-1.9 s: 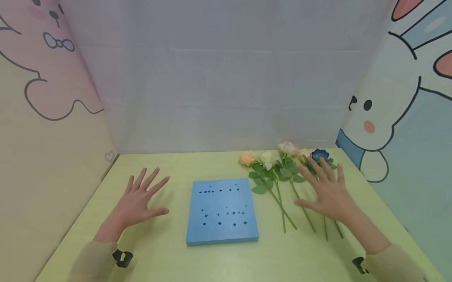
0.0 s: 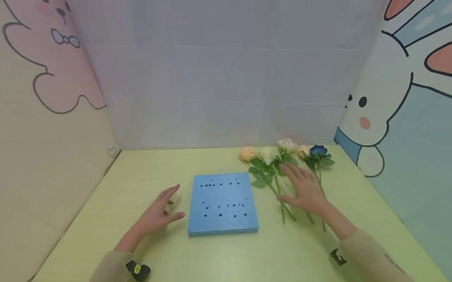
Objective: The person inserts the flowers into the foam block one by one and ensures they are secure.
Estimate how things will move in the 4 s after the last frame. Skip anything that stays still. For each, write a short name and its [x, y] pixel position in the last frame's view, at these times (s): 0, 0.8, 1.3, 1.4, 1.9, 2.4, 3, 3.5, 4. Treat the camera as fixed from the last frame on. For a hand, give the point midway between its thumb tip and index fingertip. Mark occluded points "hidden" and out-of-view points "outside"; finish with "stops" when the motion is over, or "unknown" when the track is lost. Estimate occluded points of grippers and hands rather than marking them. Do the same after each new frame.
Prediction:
peach rose with leafy stem: [263, 172] [263, 172] [263, 172] [263, 172] [263, 172] [263, 172] [261, 174] [257, 167] [254, 155]
left hand: [181, 199] [188, 205] [190, 209] stops
right hand: [278, 181] [272, 183] [271, 187] [271, 187] [271, 189] [270, 189] [268, 188] [267, 183] [262, 174]

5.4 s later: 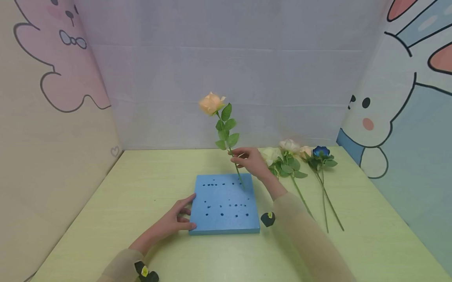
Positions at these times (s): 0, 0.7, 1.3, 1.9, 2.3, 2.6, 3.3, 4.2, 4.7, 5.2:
peach rose with leafy stem: [225, 136] [220, 132] [216, 132] [215, 131] [214, 132] [213, 132] [213, 132] [211, 133] [210, 135] [210, 137]
right hand: [230, 156] [217, 154] [211, 152] [211, 152] [210, 153] [210, 154] [209, 155] [209, 158] [210, 160] [209, 163]

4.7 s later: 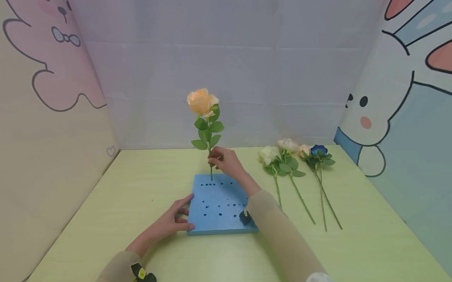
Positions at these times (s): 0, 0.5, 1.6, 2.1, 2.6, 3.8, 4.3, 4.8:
right hand: [208, 160] [207, 162] [207, 164] [207, 164] [208, 165] [231, 162] [249, 164] [264, 167]

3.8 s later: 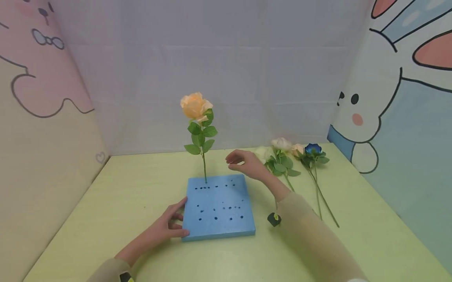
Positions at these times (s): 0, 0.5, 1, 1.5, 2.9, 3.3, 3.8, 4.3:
cream-white rose with leafy stem: [266, 159] [266, 159] [266, 159] [266, 159] [264, 169] [260, 171] [256, 171] [252, 172]
right hand: [226, 163] [245, 166] [259, 168] [268, 173] [268, 187] [266, 188] stops

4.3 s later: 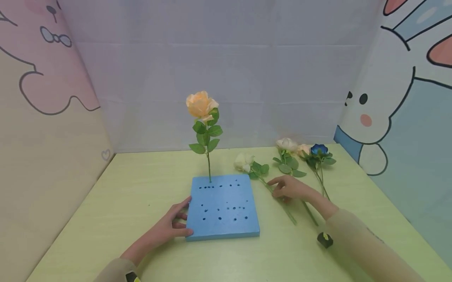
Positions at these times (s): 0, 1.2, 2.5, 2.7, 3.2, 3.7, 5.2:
cream-white rose with leafy stem: [260, 177] [258, 147] [246, 134] [243, 135] [242, 137] [236, 137] [235, 140]
right hand: [270, 190] [260, 162] [240, 151] [239, 151] [238, 153] [235, 155] [234, 160]

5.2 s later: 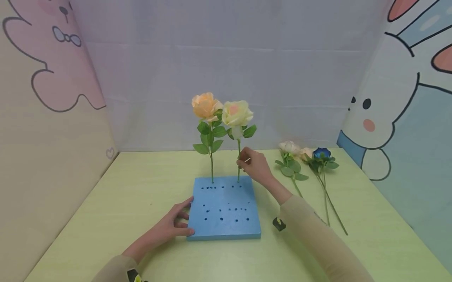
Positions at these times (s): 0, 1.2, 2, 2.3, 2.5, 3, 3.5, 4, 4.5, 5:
right hand: [237, 161] [239, 162] [238, 163] [239, 164] [238, 164] [241, 160] [256, 161] [267, 166] [278, 170] [286, 174]

